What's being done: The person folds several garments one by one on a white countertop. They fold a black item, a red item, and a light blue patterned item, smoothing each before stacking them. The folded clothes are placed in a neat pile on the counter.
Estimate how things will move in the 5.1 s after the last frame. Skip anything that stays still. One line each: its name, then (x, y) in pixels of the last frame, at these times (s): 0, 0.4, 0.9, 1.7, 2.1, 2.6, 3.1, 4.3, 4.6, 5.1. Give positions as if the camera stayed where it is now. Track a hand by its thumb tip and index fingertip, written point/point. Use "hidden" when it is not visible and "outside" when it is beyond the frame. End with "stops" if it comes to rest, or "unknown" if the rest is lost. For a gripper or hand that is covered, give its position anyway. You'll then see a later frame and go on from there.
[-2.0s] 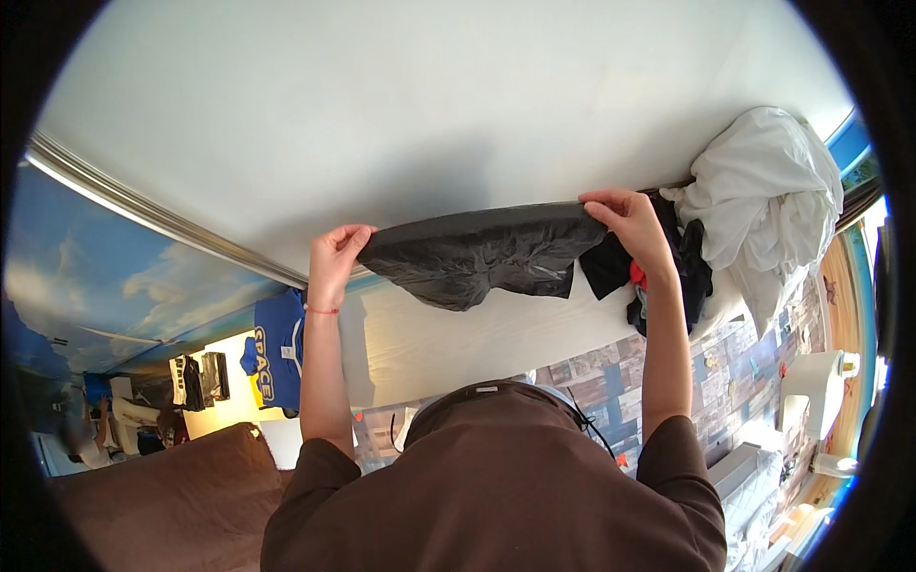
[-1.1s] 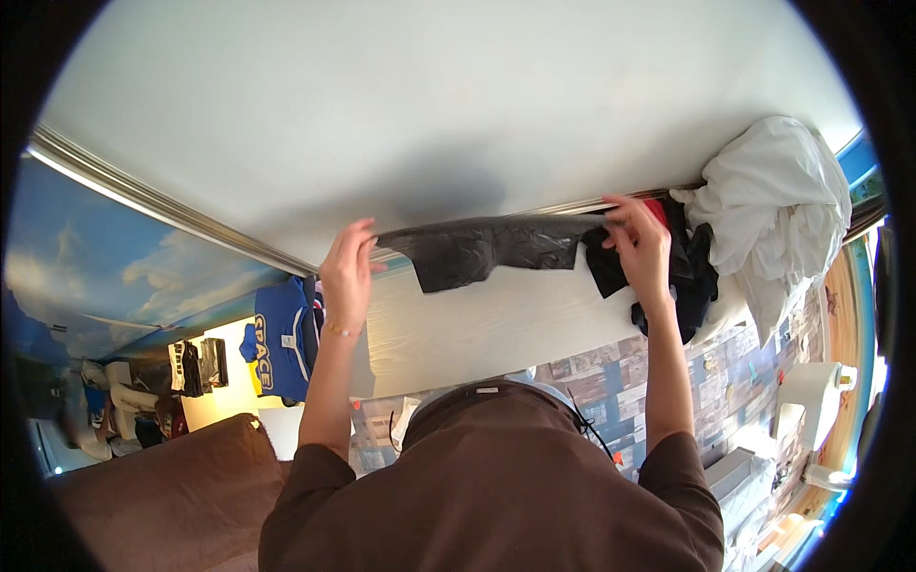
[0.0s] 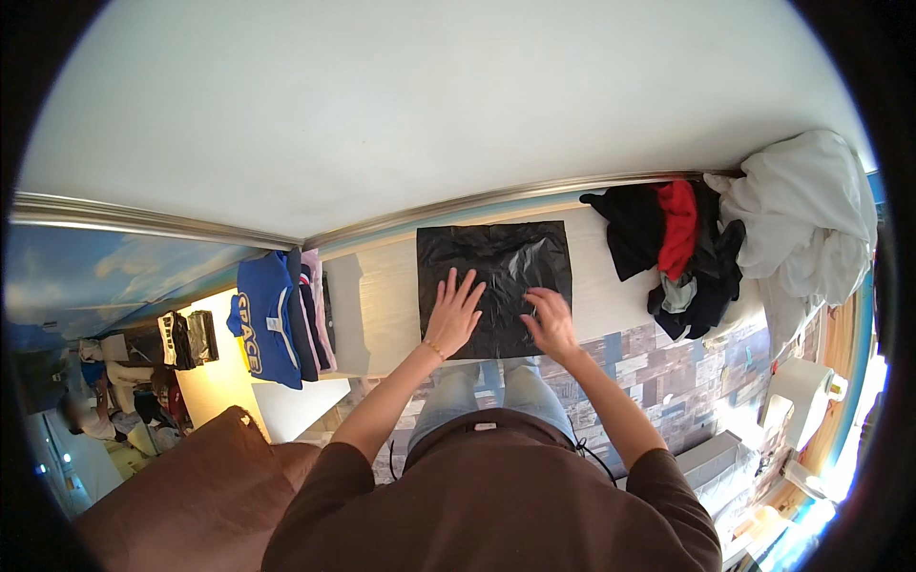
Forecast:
shiny black leather-look shorts: (494, 286) (494, 290) (497, 308) (499, 304) stops
left hand: (480, 312)/(483, 284) (494, 310)/(495, 276) (482, 320)/(482, 292) (487, 316)/(481, 284) (451, 266)/(436, 253) (424, 275)/(415, 264) (423, 277)/(417, 275) (450, 262)/(443, 249) (483, 284)/(470, 252) (477, 285)/(469, 254)
right hand: (525, 319)/(528, 298) (518, 260)/(521, 232) (514, 310)/(513, 284) (548, 237)/(557, 210) (560, 253)/(571, 239) (553, 253)/(560, 244) (549, 245)/(558, 241) (547, 233)/(558, 226) (553, 229)/(565, 221) (507, 263)/(519, 231)

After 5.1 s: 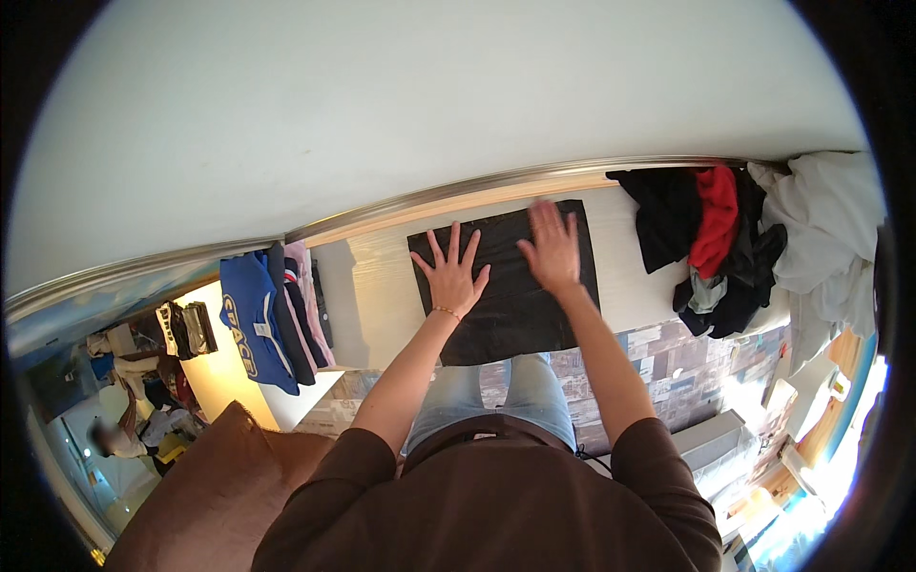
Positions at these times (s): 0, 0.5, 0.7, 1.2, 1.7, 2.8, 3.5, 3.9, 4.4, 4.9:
shiny black leather-look shorts: (507, 283) (508, 270) (509, 263) (510, 260) (508, 258) (519, 270) (502, 284) (491, 292) (496, 286) (485, 266)
left hand: (486, 266)/(477, 232) (489, 250)/(479, 216) (491, 242)/(484, 208) (471, 331)/(457, 298) (483, 309)/(480, 278) (454, 287)/(458, 255) (462, 349)/(489, 347) (442, 353)/(470, 365) (444, 329)/(460, 311) (428, 282)/(434, 306)
right hand: (520, 242)/(534, 206) (524, 278)/(536, 246) (535, 264)/(546, 234) (537, 264)/(549, 234) (534, 264)/(546, 234) (551, 310)/(563, 282) (581, 337)/(573, 313) (572, 335)/(554, 302) (571, 307)/(557, 295) (545, 276)/(558, 275)

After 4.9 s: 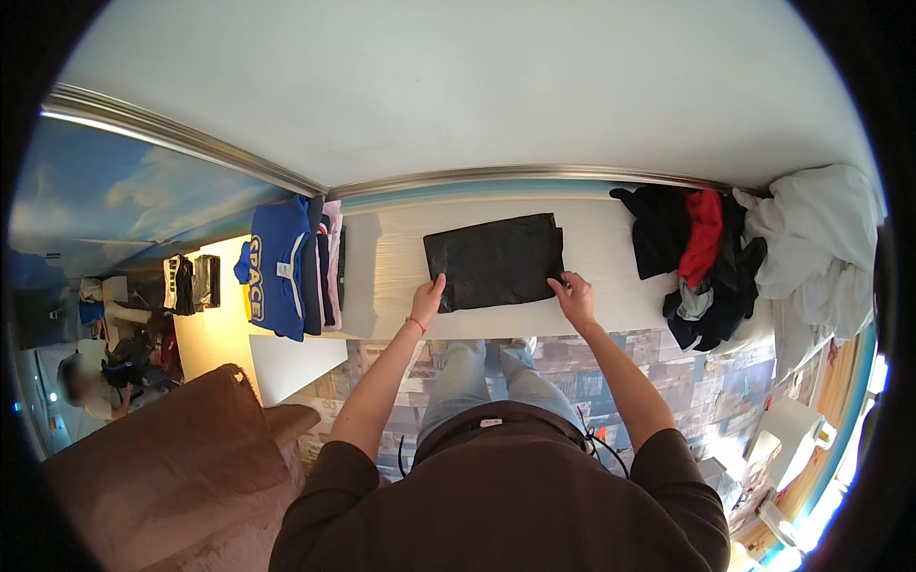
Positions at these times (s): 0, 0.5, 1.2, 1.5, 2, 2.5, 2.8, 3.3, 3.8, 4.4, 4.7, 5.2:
shiny black leather-look shorts: (495, 263) (497, 265) (500, 265) (499, 267) (495, 269) (497, 269) (497, 270) (490, 270) (497, 270) (509, 296) (503, 304) (504, 281)
left hand: (441, 272)/(441, 297) (454, 287)/(439, 292) (491, 290)/(489, 260) (487, 290)/(488, 261) (483, 295)/(485, 265) (485, 294)/(488, 266) (497, 292)/(498, 262) (435, 257)/(412, 232) (502, 330)/(508, 286) (493, 349)/(520, 330) (472, 357)/(507, 339) (472, 288)/(476, 302)
right hand: (549, 277)/(560, 278) (554, 267)/(564, 274) (554, 271)/(567, 274) (559, 290)/(576, 278) (483, 296)/(495, 258) (503, 280)/(513, 244) (531, 259)/(550, 226) (531, 259)/(550, 226) (544, 251)/(556, 245) (558, 350)/(569, 324) (553, 343)/(533, 311) (538, 282)/(544, 291)

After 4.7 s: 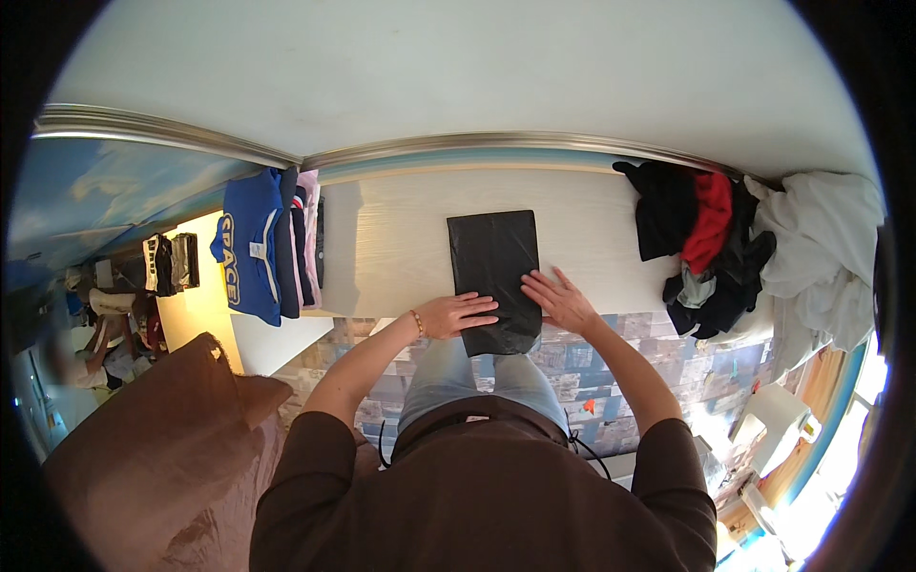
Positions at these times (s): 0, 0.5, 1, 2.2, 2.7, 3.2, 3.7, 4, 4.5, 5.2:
shiny black leather-look shorts: (495, 279) (496, 254) (495, 253) (492, 253) (497, 262) (503, 276) (500, 263) (497, 264) (502, 262) (492, 262)
left hand: (461, 334)/(498, 317) (462, 261)/(466, 274) (455, 252)/(444, 256) (468, 253)/(435, 222) (501, 324)/(513, 284) (482, 325)/(507, 305) (479, 263)/(468, 282) (468, 262)/(457, 265) (513, 297)/(501, 253) (476, 271)/(454, 242)
right hand: (546, 321)/(527, 287) (533, 257)/(539, 267) (528, 253)/(541, 261) (516, 235)/(529, 204) (535, 263)/(547, 262) (540, 321)/(525, 298) (523, 269)/(539, 267) (519, 261)/(537, 262) (528, 250)/(541, 245) unknown

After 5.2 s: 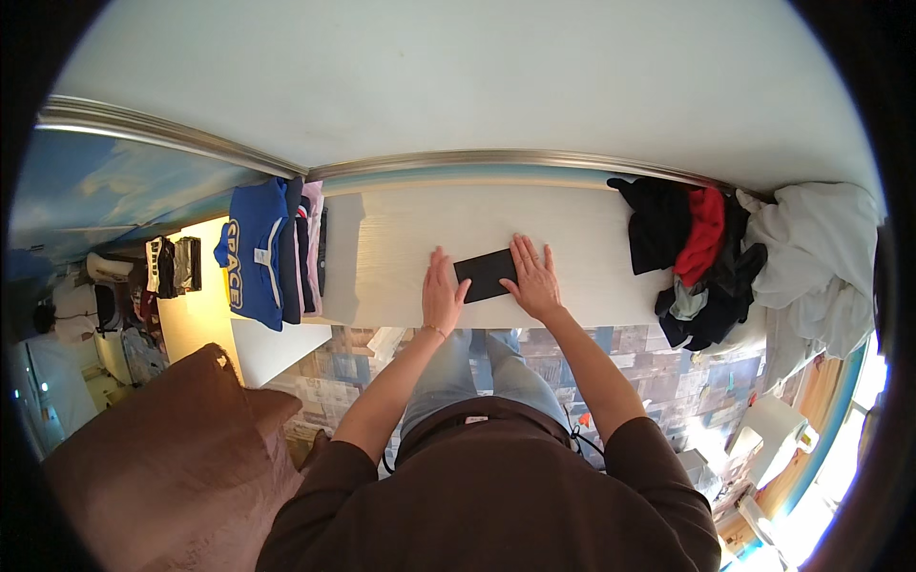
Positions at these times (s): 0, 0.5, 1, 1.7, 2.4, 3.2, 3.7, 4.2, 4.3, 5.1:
shiny black leather-look shorts: (487, 275) (496, 269) (425, 297) (363, 310) (189, 259) (337, 276) (226, 238) (227, 254) stops
left hand: (471, 283)/(450, 255) (478, 267)/(469, 257) (419, 301)/(426, 280) (375, 309)/(384, 302) (201, 251)/(204, 235) (343, 274)/(333, 243) (225, 232)/(239, 227) (230, 246)/(237, 244) (232, 239)/(239, 236) (240, 238)/(233, 229)

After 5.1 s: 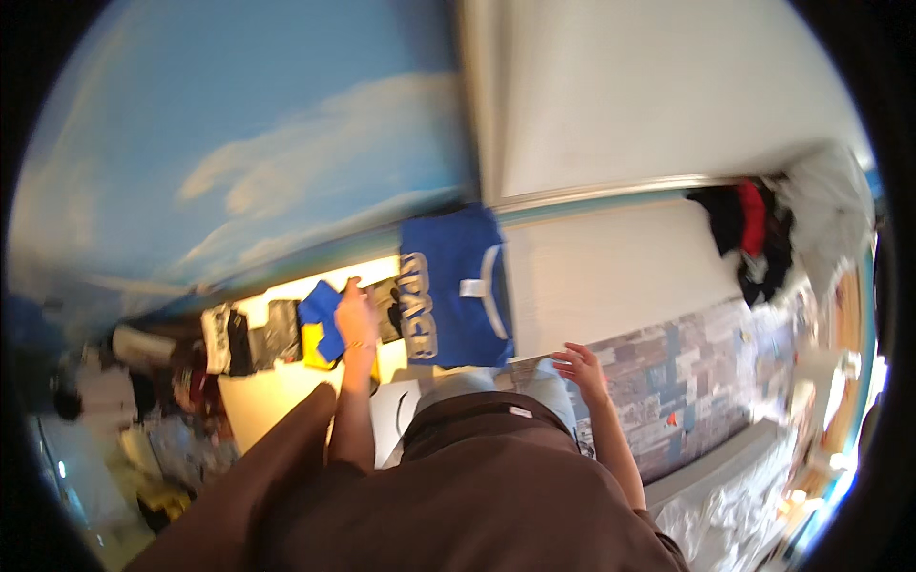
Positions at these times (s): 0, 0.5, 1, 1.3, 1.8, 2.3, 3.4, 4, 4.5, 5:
black shorts with patch: (721, 217) (721, 217) (721, 217) (726, 213) (648, 251) (617, 282) (666, 248) (733, 206) (757, 224) (739, 213)
left hand: (369, 291)/(359, 282) (585, 295)/(585, 293) (658, 307)/(657, 304) (661, 268)/(661, 279) (609, 270)/(599, 269) (567, 292)/(550, 290) (588, 210)/(608, 199) (678, 166)/(669, 164) (725, 200)/(730, 170) (734, 180)/(725, 166)
right hand: (566, 349)/(562, 345) (636, 317)/(627, 337) (718, 234)/(723, 240) (696, 231)/(701, 233) (651, 298)/(650, 298) (682, 241)/(689, 232) (694, 230)/(667, 228) (765, 191)/(764, 195) (764, 212)/(766, 201) (763, 200)/(768, 187)

